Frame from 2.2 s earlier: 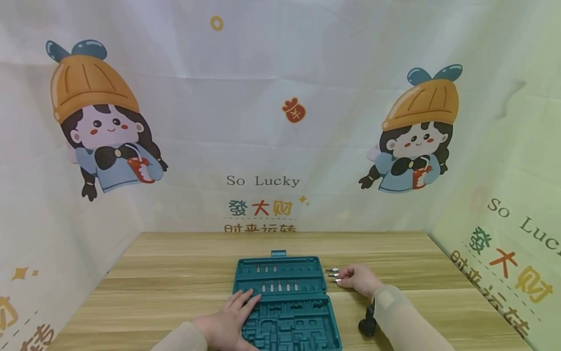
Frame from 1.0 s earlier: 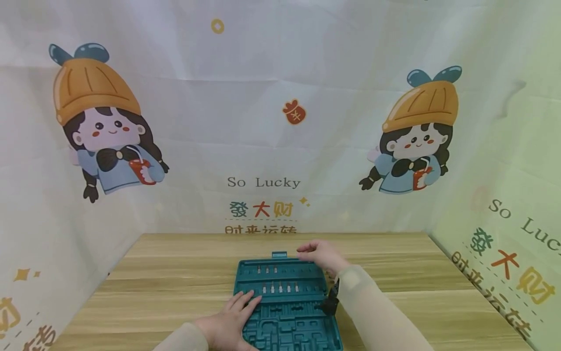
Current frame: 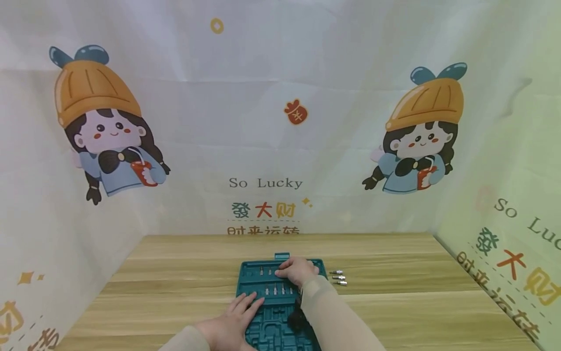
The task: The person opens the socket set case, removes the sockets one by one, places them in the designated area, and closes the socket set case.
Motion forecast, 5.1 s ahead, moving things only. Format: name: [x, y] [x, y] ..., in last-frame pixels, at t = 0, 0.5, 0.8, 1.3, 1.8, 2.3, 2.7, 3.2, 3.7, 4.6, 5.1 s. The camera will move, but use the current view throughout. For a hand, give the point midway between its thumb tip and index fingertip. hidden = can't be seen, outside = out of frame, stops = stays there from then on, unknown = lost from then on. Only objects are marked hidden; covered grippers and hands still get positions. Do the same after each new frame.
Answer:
silver bit socket: [278, 272] [279, 271] [278, 271] [278, 270] [280, 261] [297, 257] [323, 261] [340, 276] [341, 286] stops
right hand: [272, 264] [272, 263] [272, 262] [272, 262] [273, 256] [290, 254] [313, 257] [330, 270] [334, 280] [325, 266] [285, 255]

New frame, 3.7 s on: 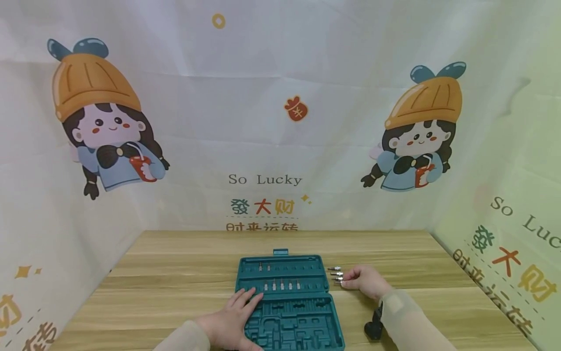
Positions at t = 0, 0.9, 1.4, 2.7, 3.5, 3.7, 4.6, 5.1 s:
silver bit socket: [268, 267] [268, 267] [268, 267] [268, 270] [269, 269] [269, 268] [270, 261] [282, 258]
right hand: [332, 276] [323, 263] [283, 252] [263, 261] [263, 260] [263, 260] [263, 255] [273, 253]

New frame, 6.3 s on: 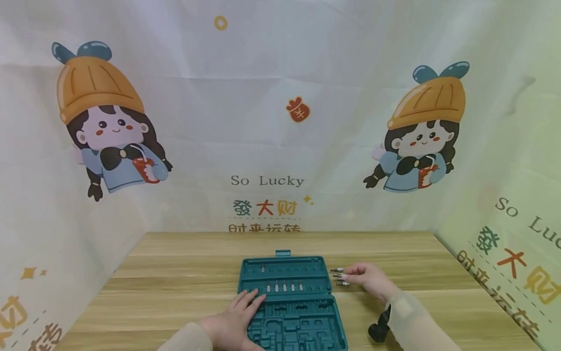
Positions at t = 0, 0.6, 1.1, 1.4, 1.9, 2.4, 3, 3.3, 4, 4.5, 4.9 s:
silver bit socket: [339, 274] [345, 288] stops
right hand: [332, 270] [337, 281] [336, 282] [336, 281] [329, 266] [289, 249] [258, 255] [258, 262] stops

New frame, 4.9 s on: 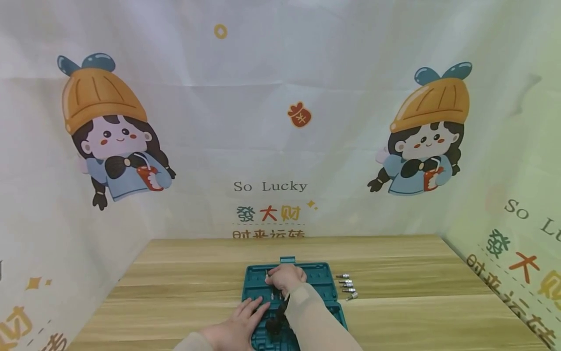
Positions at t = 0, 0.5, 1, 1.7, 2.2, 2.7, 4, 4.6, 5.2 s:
silver bit socket: [267, 277] [267, 276] [268, 270] [277, 268] [303, 269] [329, 274] [351, 298] stops
right hand: [261, 269] [262, 268] [262, 264] [271, 263] [295, 263] [321, 266] [343, 290] [343, 286] [313, 273]

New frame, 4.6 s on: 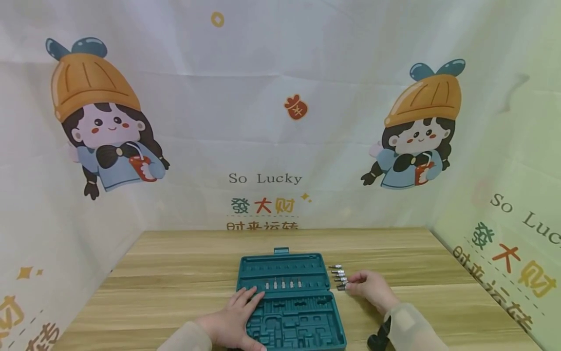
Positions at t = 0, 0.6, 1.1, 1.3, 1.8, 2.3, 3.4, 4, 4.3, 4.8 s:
silver bit socket: [300, 284] [300, 284] [300, 284] [299, 284] [299, 284] [298, 282] [301, 271] [334, 274] [348, 288] [346, 292]
right hand: [335, 277] [307, 264] [292, 270] [290, 273] [292, 275] [290, 273] [292, 264] [323, 267] [335, 281] [337, 286]

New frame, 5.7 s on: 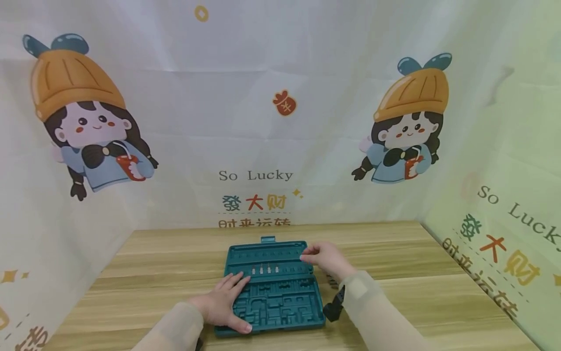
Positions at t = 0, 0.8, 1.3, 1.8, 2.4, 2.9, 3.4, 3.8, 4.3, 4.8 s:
silver bit socket: [277, 270] [275, 269] [276, 270] [276, 268] [276, 264] [279, 258] [290, 256] [310, 262] [335, 280] [340, 291]
right hand: [294, 251] [268, 263] [269, 262] [270, 262] [269, 259] [272, 253] [284, 251] [304, 256] [327, 273] [331, 283]

